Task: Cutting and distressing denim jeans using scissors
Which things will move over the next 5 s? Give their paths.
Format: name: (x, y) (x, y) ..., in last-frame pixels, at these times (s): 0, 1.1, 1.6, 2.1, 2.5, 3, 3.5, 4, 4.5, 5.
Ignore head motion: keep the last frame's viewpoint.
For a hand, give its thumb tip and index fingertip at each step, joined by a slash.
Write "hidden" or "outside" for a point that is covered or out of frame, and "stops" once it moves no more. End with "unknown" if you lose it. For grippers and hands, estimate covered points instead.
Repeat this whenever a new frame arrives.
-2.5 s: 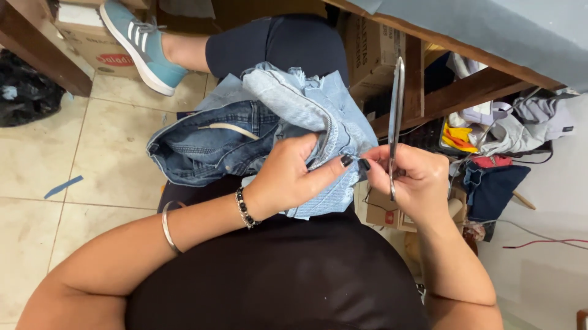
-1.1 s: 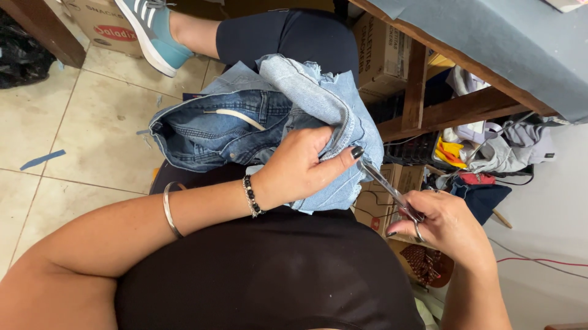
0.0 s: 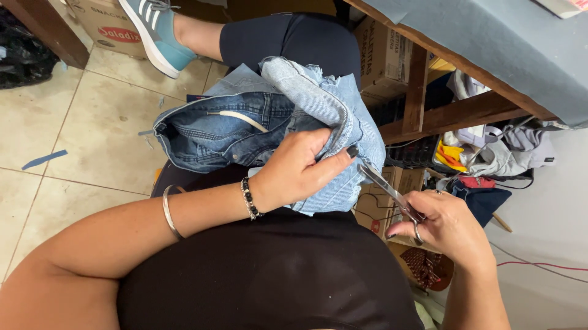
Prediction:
light blue denim jeans: (287, 125) (285, 125) (284, 126) (283, 126) (284, 126) (284, 126) (286, 126) (285, 127) (296, 127) (305, 127)
metal scissors: (395, 195) (395, 197) (393, 191) (391, 191) (392, 188) (394, 192) (394, 194) (416, 197) (436, 116) (431, 110)
left hand: (350, 154)/(335, 164) (350, 153)/(320, 166) (352, 153)/(324, 169) (347, 151)/(321, 166) (349, 150)/(320, 169) (350, 150)/(327, 168) (354, 151)/(332, 167) stops
right hand: (389, 236)/(406, 214) (389, 238)/(406, 213) (384, 221)/(409, 210) (383, 229)/(415, 214) (382, 218)/(414, 210) (397, 247)/(404, 229) (400, 253)/(404, 235) (404, 254)/(404, 226) (376, 151)/(383, 146) (371, 152)/(375, 150)

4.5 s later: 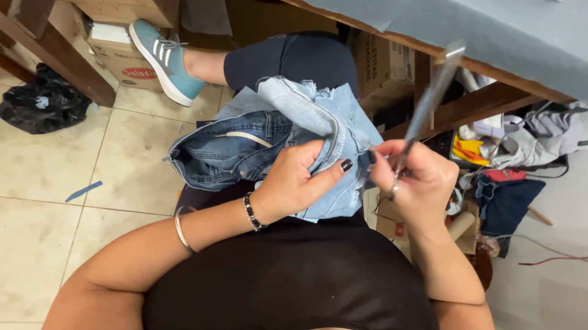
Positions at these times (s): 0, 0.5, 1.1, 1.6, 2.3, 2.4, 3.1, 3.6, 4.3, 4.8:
light blue denim jeans: (289, 139) (299, 138) (316, 137) (336, 114) (288, 118) (284, 114) (279, 115) (271, 113) stops
metal scissors: (423, 115) (419, 110) (366, 184) outside (373, 136) (373, 131) (397, 192) stops
left hand: (345, 162)/(327, 174) (336, 165)/(328, 172) (318, 127)/(324, 148) (364, 168)/(373, 166) (287, 122)/(276, 112) (258, 140)/(247, 103) (327, 139)/(328, 147) (335, 139)/(346, 156) (340, 142)/(349, 155) (334, 137)/(341, 150)
right hand: (369, 154)/(376, 148) (365, 156)/(370, 153) (344, 174)/(348, 170) (569, 158)/(552, 136) (351, 166)/(354, 158) (351, 163)/(352, 155) (392, 233)/(409, 210) (408, 226)/(427, 203) (407, 223)/(429, 204) (409, 227)/(433, 206)

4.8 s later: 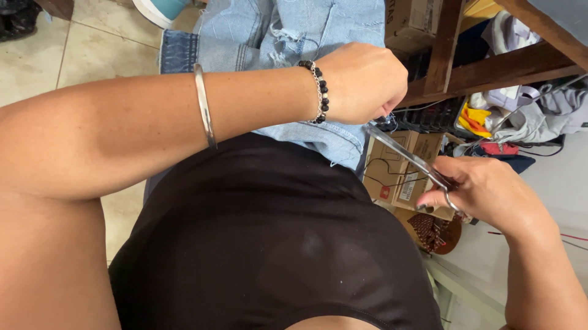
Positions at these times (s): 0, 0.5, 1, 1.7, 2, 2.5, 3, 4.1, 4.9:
light blue denim jeans: (279, 55) (280, 55) (280, 56) (280, 54) (280, 53) (280, 56) (280, 64) (286, 73) (323, 111)
metal scissors: (417, 163) (415, 165) (422, 164) (423, 162) (426, 160) (425, 158) (421, 162) (408, 170) (573, 160)
left hand: (356, 93)/(365, 111) (367, 96)/(368, 115) (369, 96)/(371, 115) (367, 91)/(372, 109) (373, 93)/(374, 108) (370, 93)/(375, 112) (354, 109)/(342, 120) (319, 141)/(317, 138) (431, 217)/(399, 213)
right hand: (420, 203)/(452, 184) (418, 202)/(448, 188) (423, 204)/(456, 186) (428, 203)/(459, 188) (432, 200)/(460, 181) (424, 194)/(463, 174) (424, 202)/(439, 191) (406, 204)/(429, 183) (455, 214)/(452, 202)

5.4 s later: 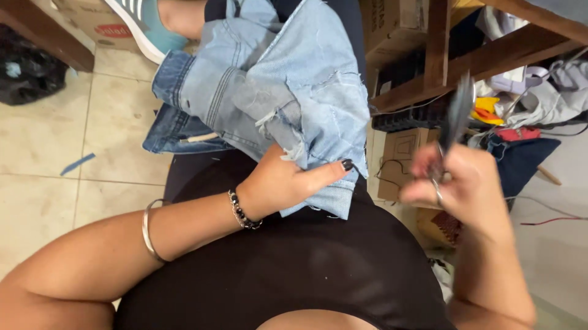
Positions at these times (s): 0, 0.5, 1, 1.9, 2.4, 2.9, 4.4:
light blue denim jeans: (274, 101) (261, 107) (263, 105) (260, 105) (260, 105) (257, 105) (272, 108)
metal scissors: (452, 133) (404, 191) (402, 189) (409, 185) (405, 184) (407, 195) (394, 108)
left hand: (341, 167)/(340, 145) (344, 154)/(352, 128) (348, 157)/(360, 137) (343, 167)/(331, 167) (333, 172)/(315, 173) (334, 172)/(341, 154) (354, 171)/(346, 139)
right hand: (403, 203)/(418, 171) (412, 205)/(431, 207) (403, 203)/(428, 206) (409, 201)/(424, 201) (407, 185)/(419, 183) (400, 209)/(411, 197) (371, 164)/(378, 164)

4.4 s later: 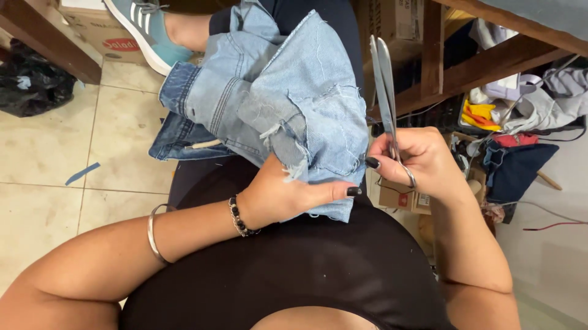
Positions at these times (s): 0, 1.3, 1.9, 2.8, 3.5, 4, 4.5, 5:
light blue denim jeans: (271, 112) (263, 110) (263, 110) (266, 111) (259, 112) stops
metal scissors: (389, 110) (404, 188) (443, 181) (382, 121) (410, 198) (406, 189) (406, 186) (406, 191)
left hand: (351, 169)/(342, 139) (346, 160)/(332, 163) (346, 173)/(342, 146) (342, 162)/(332, 133) (341, 159)/(337, 139) (342, 157)/(337, 140) (341, 157)/(325, 159) (342, 156)/(338, 141)
right hand: (368, 165)/(375, 165) (401, 199)/(420, 197) (403, 205)/(420, 197) (363, 158)/(368, 154) (418, 213)/(438, 213) (407, 203)/(427, 200) (406, 203)/(436, 201) (409, 204)/(428, 204)

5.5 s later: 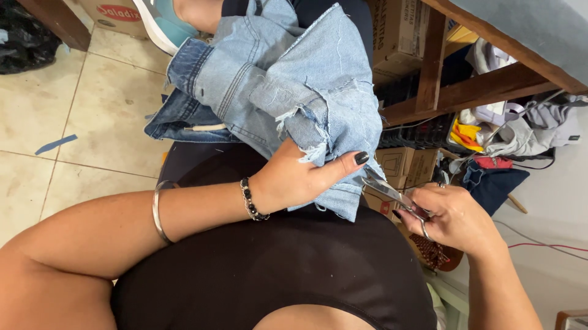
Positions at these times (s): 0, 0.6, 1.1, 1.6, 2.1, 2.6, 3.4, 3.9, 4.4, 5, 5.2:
light blue denim jeans: (279, 102) (278, 103) (280, 102) (283, 105) (293, 102) (280, 104) (274, 104) stops
metal scissors: (401, 198) (399, 195) (416, 168) (388, 149) (426, 168) (398, 199) (398, 198) (401, 202) (400, 200) (399, 197) (397, 194)
left hand: (360, 157)/(359, 140) (358, 158)/(360, 136) (362, 183)/(352, 139) (357, 173)/(349, 140) (354, 160)/(354, 149) (355, 158)/(358, 143) (353, 158)/(353, 138) (354, 159)/(353, 132) (358, 171)/(355, 139) (349, 164)/(351, 139) (351, 164)/(354, 141)
right hand: (402, 212)/(418, 213) (393, 210)/(422, 210) (373, 183)/(377, 163) (367, 160)/(370, 158) (396, 206)/(415, 187) (396, 214)/(417, 217) (392, 215)/(415, 215) (397, 217)/(423, 218) (393, 212)/(412, 212) (397, 204)/(413, 205) (395, 202)/(414, 204)

